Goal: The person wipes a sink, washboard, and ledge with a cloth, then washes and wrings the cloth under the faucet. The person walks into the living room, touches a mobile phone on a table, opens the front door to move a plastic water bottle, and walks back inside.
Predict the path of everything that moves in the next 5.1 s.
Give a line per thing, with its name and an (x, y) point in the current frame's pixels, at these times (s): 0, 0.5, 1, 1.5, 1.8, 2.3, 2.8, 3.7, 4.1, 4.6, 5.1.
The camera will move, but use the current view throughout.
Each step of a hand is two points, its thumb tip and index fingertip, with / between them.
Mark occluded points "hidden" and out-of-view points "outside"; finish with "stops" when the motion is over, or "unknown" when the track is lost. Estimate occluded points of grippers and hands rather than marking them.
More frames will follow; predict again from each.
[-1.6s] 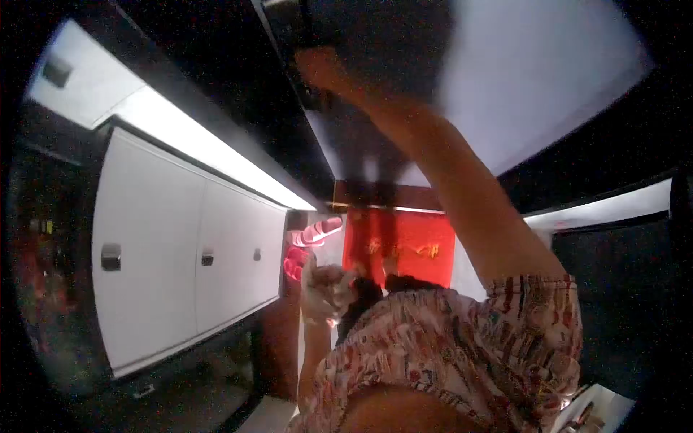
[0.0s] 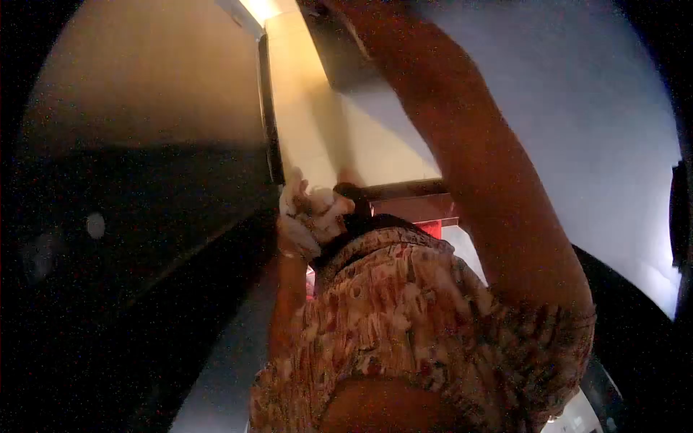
dark blue front door: hidden hidden (511, 181) (549, 292) (564, 303) (494, 345) (484, 353) stops
crumpled patterned cloth: hidden hidden (325, 165) (340, 172) (360, 130) (431, 104) (456, 109) (442, 99) (454, 109) (462, 111) (464, 124)
clear plastic water bottle with yellow cap: hidden hidden hidden hidden hidden (530, 193) (530, 193) (511, 225) (516, 200) (502, 199) (515, 221)

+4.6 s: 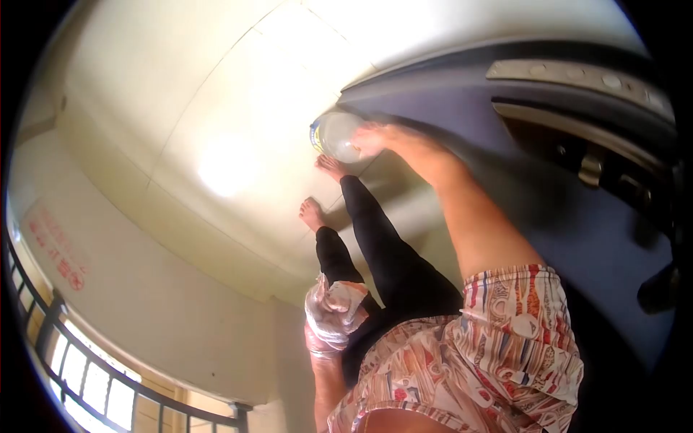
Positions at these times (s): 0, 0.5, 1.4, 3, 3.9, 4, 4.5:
crumpled patterned cloth: (335, 310) (317, 268) (458, 195) (509, 203) (531, 215) (533, 216) (541, 221)
clear plastic water bottle with yellow cap: (339, 135) (372, 120) (372, 120) hidden hidden hidden hidden
left hand: (321, 290)/(338, 283) (320, 251)/(325, 255) (432, 222)/(456, 217) (459, 125)/(454, 125) (560, 251)/(560, 247) (566, 253)/(566, 250) (593, 217)/(592, 216)
right hand: (365, 151)/(366, 144) (353, 168)/(351, 161) (435, 186)/(428, 170) (512, 192)/(512, 189) (507, 215)/(505, 215) (515, 218)/(513, 217) (546, 211)/(543, 209)

